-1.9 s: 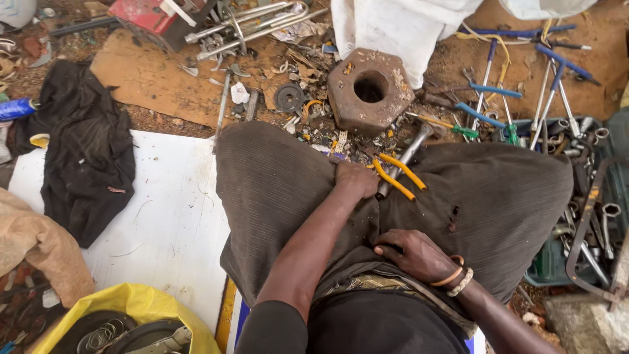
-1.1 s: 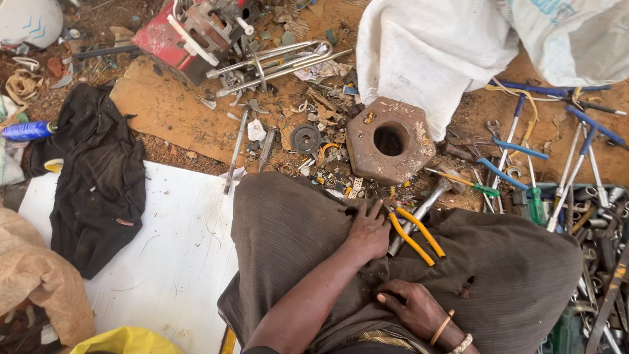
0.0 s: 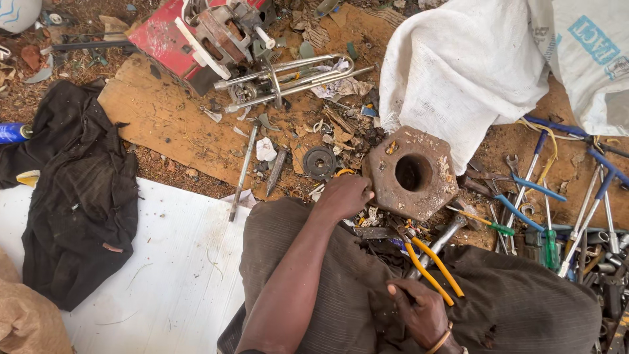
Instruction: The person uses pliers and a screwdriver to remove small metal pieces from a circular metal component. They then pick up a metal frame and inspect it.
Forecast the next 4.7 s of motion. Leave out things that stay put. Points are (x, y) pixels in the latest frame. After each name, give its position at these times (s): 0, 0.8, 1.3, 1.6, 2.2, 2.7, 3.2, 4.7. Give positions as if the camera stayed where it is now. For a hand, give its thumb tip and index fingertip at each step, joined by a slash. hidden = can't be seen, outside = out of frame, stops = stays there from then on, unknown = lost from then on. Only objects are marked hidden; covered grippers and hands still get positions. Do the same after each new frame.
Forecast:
metal heating element frame with round flange and U-shaped tubes: (289, 81) (289, 81) (289, 81) (289, 81) (294, 92) (412, 124) (437, 149) (419, 156)
left hand: (372, 197)/(364, 195) (361, 160)/(356, 168) (362, 157)/(357, 155) (363, 157)/(359, 159) (362, 160)/(355, 159) (355, 196)/(351, 198) (384, 186)/(374, 179) (386, 179)/(382, 179)
right hand: (391, 288)/(391, 281) outside outside outside (314, 110)/(305, 68) (429, 149)/(420, 104) (459, 182)/(473, 160) (463, 222)/(457, 199)

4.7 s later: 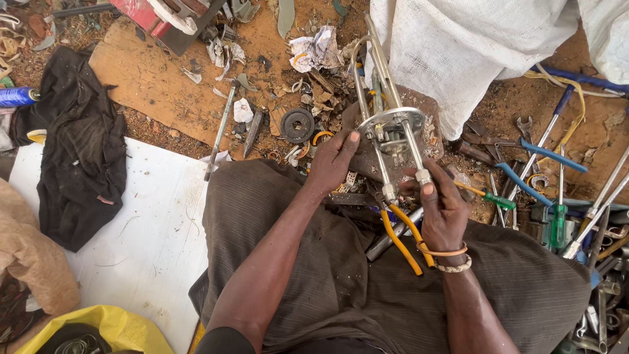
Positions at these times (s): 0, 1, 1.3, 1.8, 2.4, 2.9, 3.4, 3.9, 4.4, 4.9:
metal heating element frame with round flange and U-shaped tubes: (387, 110) (386, 135) (389, 134) (395, 130) (399, 128) (379, 139) (389, 121) (406, 88) (477, 163) (467, 191)
left hand: (357, 138)/(358, 139) (369, 172)/(359, 173) (377, 173)/(368, 169) (386, 167)/(380, 166) (381, 170)/(378, 170) (395, 163)/(375, 165) (426, 170)/(414, 140) (394, 133)/(368, 87) (437, 163)/(457, 137) (432, 141)/(427, 108)
right hand: (429, 184)/(429, 160) (417, 175)/(410, 167) (421, 178)/(419, 170) (433, 179)/(424, 170) (426, 179)/(411, 178) (393, 294)/(388, 276) (337, 283)/(339, 273) (414, 270)/(410, 250) (491, 220)/(504, 209) (512, 229)/(524, 225)

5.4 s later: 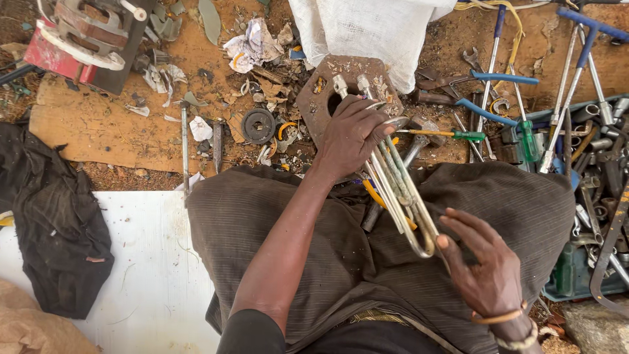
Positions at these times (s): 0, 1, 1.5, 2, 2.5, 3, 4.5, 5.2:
metal heating element frame with round flange and U-shaped tubes: (390, 172) (386, 168) (384, 169) (384, 162) (393, 165) (391, 165) (400, 176) (373, 128)
left hand: (391, 127)/(385, 118) (368, 116)/(368, 108) (377, 126)/(378, 114) (367, 127)/(375, 114) (369, 131)/(377, 124) (371, 134)/(377, 115) (372, 128)/(364, 130) (337, 99)/(333, 81)
right hand: (437, 237)/(444, 218) (421, 193)/(421, 173) (396, 214)/(400, 176) (409, 216)/(394, 184) (427, 199)/(428, 182) (409, 208)/(418, 176) (429, 197)/(451, 166) (412, 97)/(408, 95)

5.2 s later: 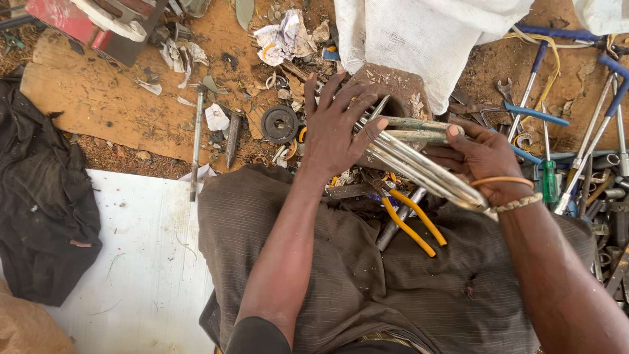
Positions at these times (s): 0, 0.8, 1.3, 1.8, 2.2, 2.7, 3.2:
metal heating element frame with round flange and U-shaped tubes: (408, 149) (417, 132) (407, 140) (410, 144) stops
left hand: (383, 117)/(375, 95) (417, 68)/(404, 81) (419, 73)/(409, 83) (418, 82)/(389, 92) (412, 81)/(390, 87) (408, 78)/(390, 83) (426, 73)/(393, 91)
right hand: (452, 124)/(445, 120) (410, 130)/(436, 88) (390, 134)/(411, 116) (431, 117)/(437, 100) (497, 144)/(500, 140) (395, 131)/(397, 106) (398, 132)/(420, 102)

